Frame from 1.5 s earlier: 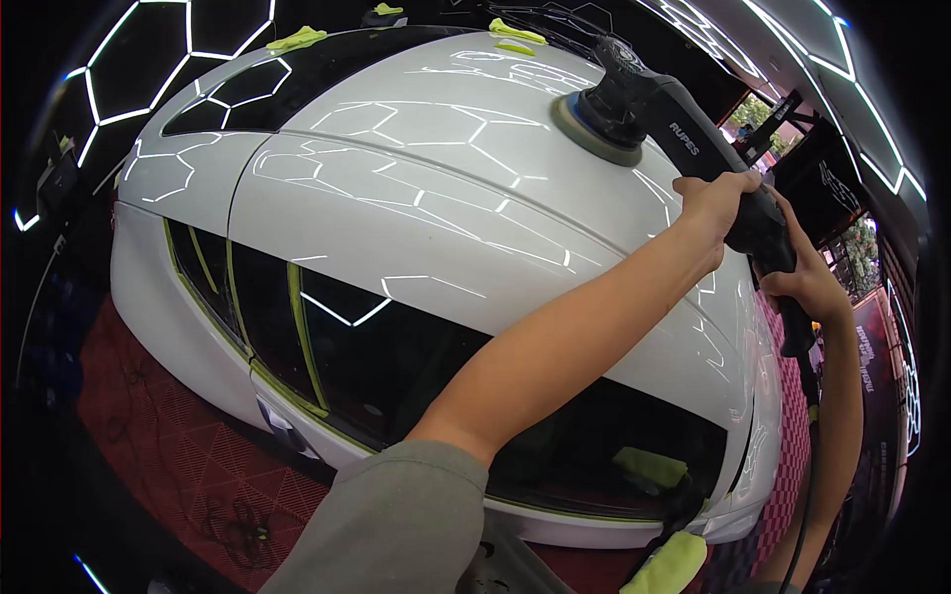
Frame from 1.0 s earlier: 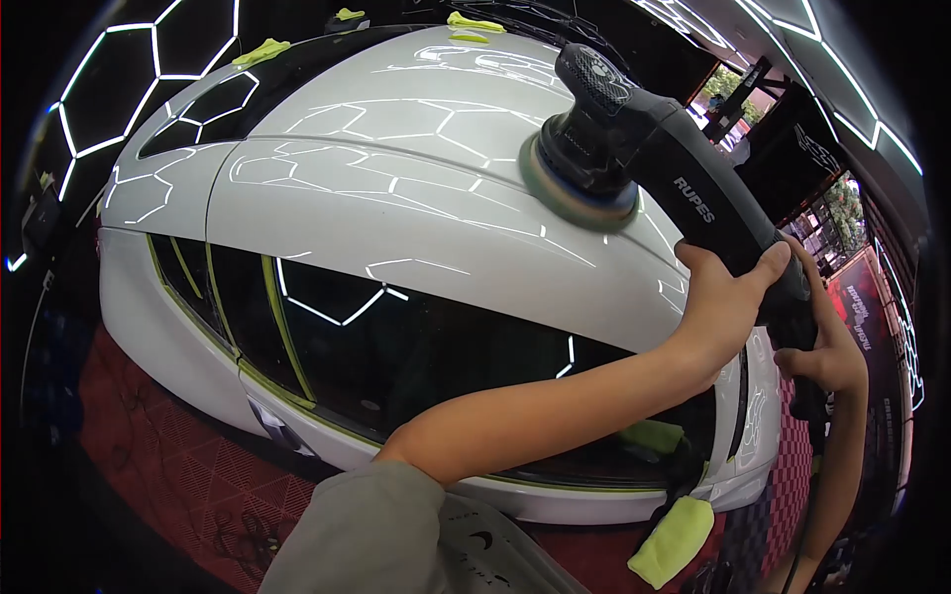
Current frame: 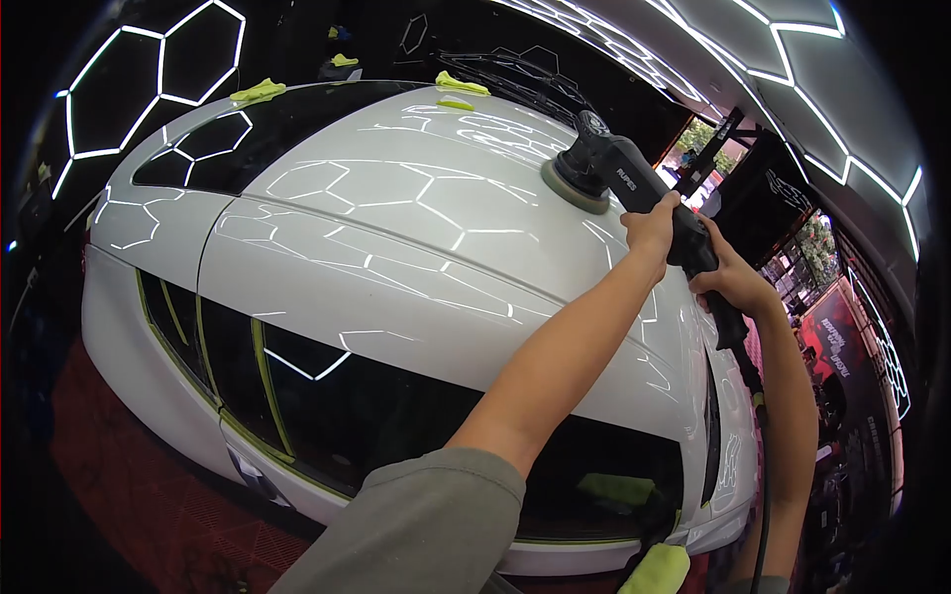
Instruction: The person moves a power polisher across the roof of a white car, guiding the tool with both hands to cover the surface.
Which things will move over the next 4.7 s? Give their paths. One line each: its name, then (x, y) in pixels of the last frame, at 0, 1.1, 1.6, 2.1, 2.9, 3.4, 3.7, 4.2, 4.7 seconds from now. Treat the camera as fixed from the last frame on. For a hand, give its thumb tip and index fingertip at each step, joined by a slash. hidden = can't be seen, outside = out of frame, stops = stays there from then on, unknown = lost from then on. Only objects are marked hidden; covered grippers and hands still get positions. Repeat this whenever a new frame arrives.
black RUPES power polisher: (639, 186) (686, 263) (670, 215) (717, 285) (712, 291) (694, 231) (706, 251) (733, 334) (750, 389)
left hand: (676, 190)/(644, 210) (718, 262)/(681, 267) (686, 205)/(660, 220) (746, 288)/(716, 295) (743, 300)/(716, 300) (716, 229)/(695, 238) (726, 253)/(720, 260) (760, 361)/(733, 339) (776, 417)/(763, 390)
right hand: (695, 286)/(692, 216) (740, 383)/(743, 287) (715, 308)/(714, 233) (767, 399)/(766, 310) (761, 403)/(760, 315) (743, 316)/(737, 244) (749, 342)/(748, 271) (759, 442)/(771, 360) (761, 484)/(785, 413)

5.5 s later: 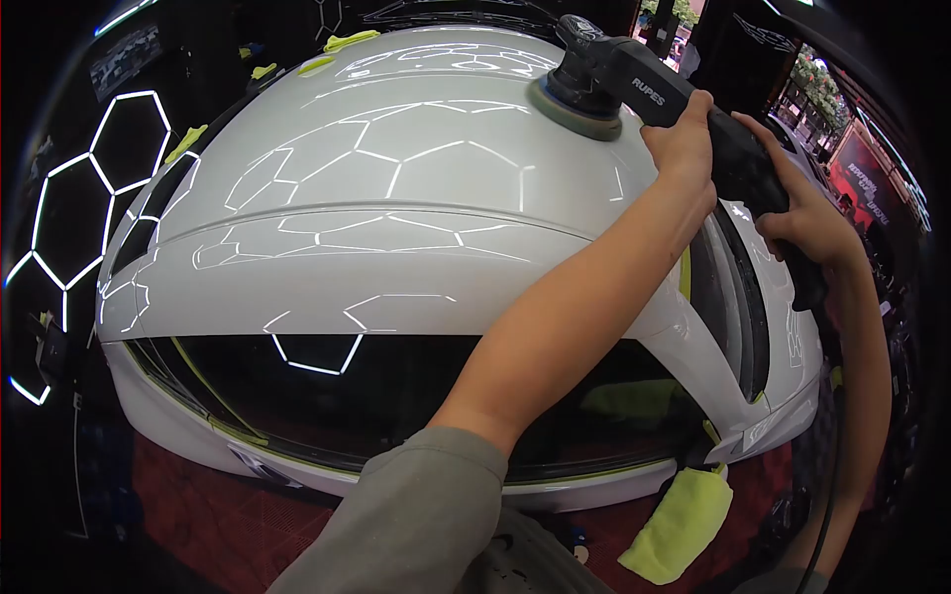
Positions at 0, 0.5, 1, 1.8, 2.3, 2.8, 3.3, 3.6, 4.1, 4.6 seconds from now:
black RUPES power polisher: (667, 98) (656, 88) (737, 209) (725, 158) (698, 114) (741, 188) (767, 296) (775, 297) (743, 186) (712, 133)
left hand: (702, 91)/(678, 108) (696, 78)/(675, 95) (795, 238)/(760, 213) (766, 166)/(738, 164) (722, 112)/(706, 126) (777, 205)/(733, 195) (811, 335)/(771, 295) (814, 336)/(780, 300) (779, 198)/(739, 193) (732, 131)/(702, 148)
right hand: (771, 227)/(740, 112) (753, 211)/(721, 108) (802, 372)/(808, 248) (798, 296)/(787, 186) (768, 219)/(748, 135) (789, 336)/(795, 227) (779, 466)/(817, 350) (785, 451)/(822, 346) (794, 321)/(794, 225) (768, 235)/(755, 157)

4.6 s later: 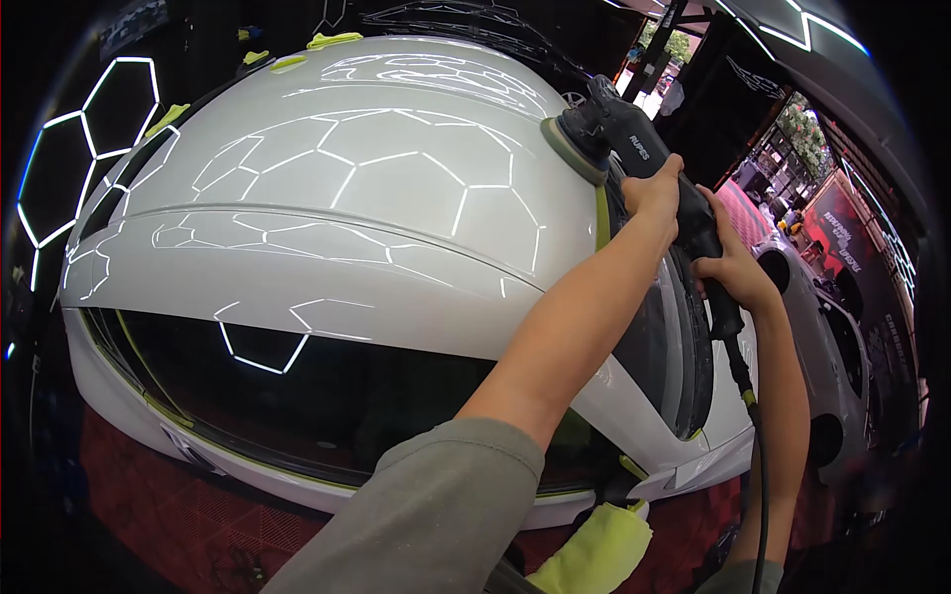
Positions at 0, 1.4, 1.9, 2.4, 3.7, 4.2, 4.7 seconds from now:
black RUPES power polisher: (651, 159) (519, 84) (476, 67) (422, 51) (643, 121) (578, 70) (484, 24)
right hand: (700, 269)/(696, 186) (604, 175)/(579, 67) unknown

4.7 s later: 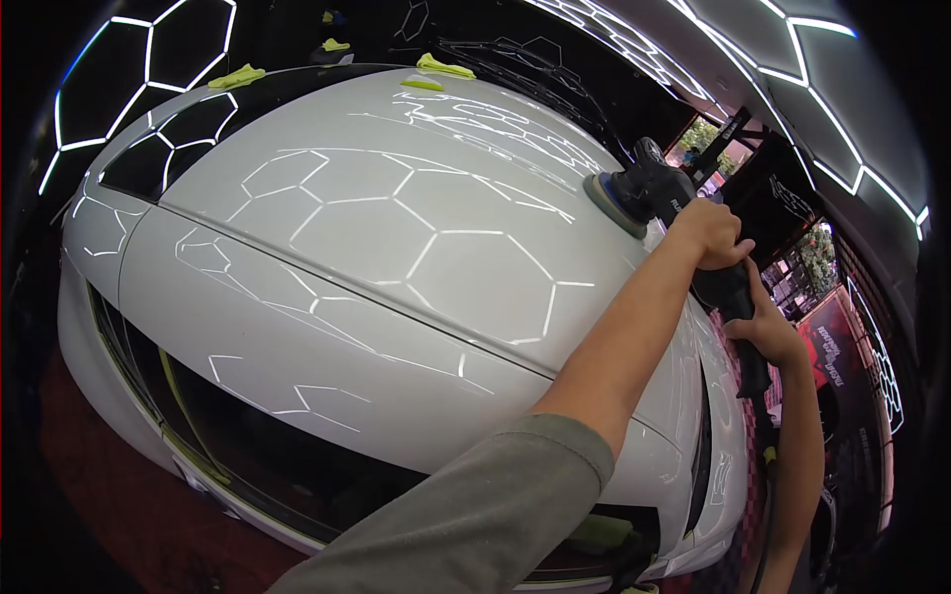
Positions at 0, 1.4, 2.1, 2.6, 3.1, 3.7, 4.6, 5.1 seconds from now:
black RUPES power polisher: (679, 200) (456, 70) (392, 73) (371, 71) (405, 76) (527, 114) (588, 116) (638, 155)
left hand: (748, 244)/(721, 244) (546, 60)/(532, 85) (415, 19)/(422, 33) (392, 19)/(398, 31) (430, 16)/(438, 35) (559, 51)/(556, 71) (672, 132)/(653, 147) (717, 178)/(696, 188)
right hand: (730, 327)/(744, 248) (537, 154)/(546, 79) (387, 93)/(398, 38) (365, 89)/(373, 34) (405, 95)/(411, 36) (555, 151)/(547, 77) (668, 232)/(662, 148) (712, 275)/(710, 194)

